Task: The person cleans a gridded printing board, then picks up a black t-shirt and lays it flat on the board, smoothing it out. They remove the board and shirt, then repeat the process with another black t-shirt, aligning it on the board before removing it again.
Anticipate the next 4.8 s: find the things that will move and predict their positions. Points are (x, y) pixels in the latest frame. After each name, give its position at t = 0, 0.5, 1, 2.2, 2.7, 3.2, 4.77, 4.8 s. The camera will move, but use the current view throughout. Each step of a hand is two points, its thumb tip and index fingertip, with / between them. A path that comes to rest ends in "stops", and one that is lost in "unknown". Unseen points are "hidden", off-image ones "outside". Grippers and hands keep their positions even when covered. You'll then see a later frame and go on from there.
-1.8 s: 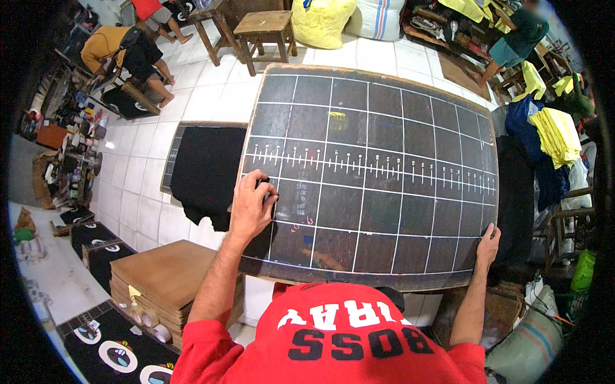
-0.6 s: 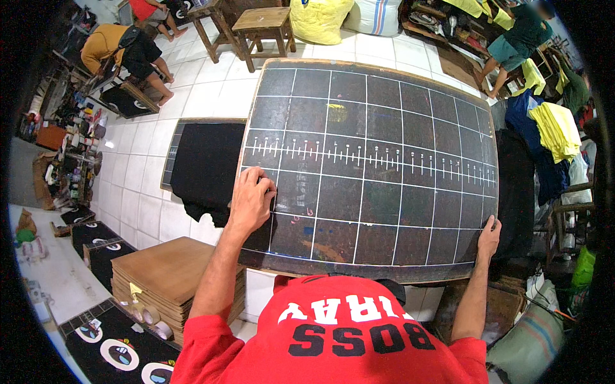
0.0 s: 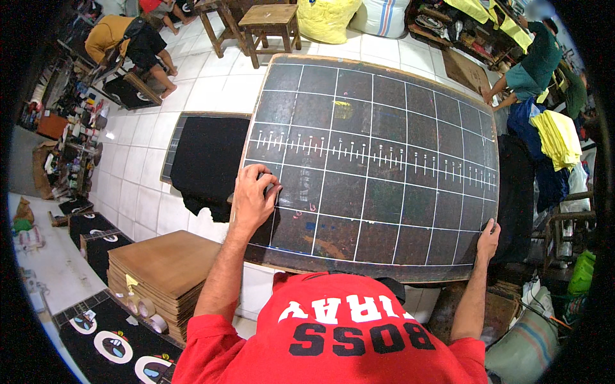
left hand: (276, 188)/(274, 181) (223, 183)/(221, 185) (222, 236)/(222, 235) (279, 189)/(277, 183) (278, 187)/(277, 186) (241, 208)/(239, 201) (253, 203)/(253, 199) (252, 203)/(252, 199)

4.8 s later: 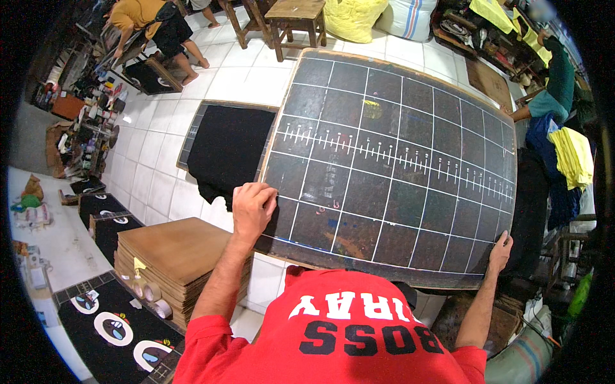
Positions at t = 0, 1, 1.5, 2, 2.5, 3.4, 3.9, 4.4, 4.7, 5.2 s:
dark gridded printing board: (411, 161) (411, 160) (410, 161) (410, 160) (410, 162) (396, 160) (401, 155) (397, 150) (422, 156) (431, 164)
left hand: (274, 196)/(274, 191) (275, 201)/(277, 194) (274, 199)/(276, 193) (274, 193)/(274, 190) (256, 191)/(257, 187) (218, 212)/(218, 207) (229, 234)/(228, 233) (228, 258)/(228, 260) (222, 243)/(228, 243) (225, 235)/(236, 228)
right hand: (505, 231)/(508, 235) (505, 231)/(509, 235) (505, 231)/(508, 236) (505, 229)/(509, 234) (505, 230)/(508, 234) (500, 230)/(504, 235) (499, 228)/(503, 233) (498, 230)/(498, 224) (494, 231)/(495, 221) (492, 234)/(493, 222)

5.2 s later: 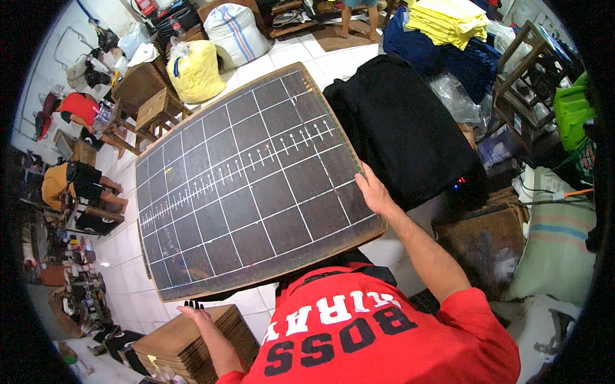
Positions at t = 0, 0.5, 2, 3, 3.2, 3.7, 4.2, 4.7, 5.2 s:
dark gridded printing board: (229, 175) (233, 176) (230, 173) (203, 188) stops
left hand: (174, 305)/(184, 298) (165, 278)/(156, 293) (170, 271)/(157, 279) (173, 259)/(158, 249) (172, 255)/(161, 243) (167, 256)/(161, 246) (166, 264)/(162, 257) stops
right hand: (357, 174)/(359, 161) (360, 181)/(361, 165) (367, 167)/(366, 157) (307, 198)/(309, 180) stops

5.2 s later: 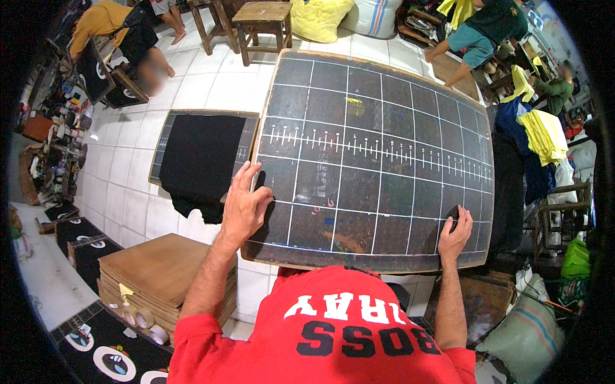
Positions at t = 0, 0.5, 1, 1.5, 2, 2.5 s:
left hand: (266, 199)/(267, 195) (264, 196)/(264, 193) (220, 197)/(216, 200) (239, 235)/(237, 238) (237, 250)/(236, 251) (236, 242)/(234, 240)

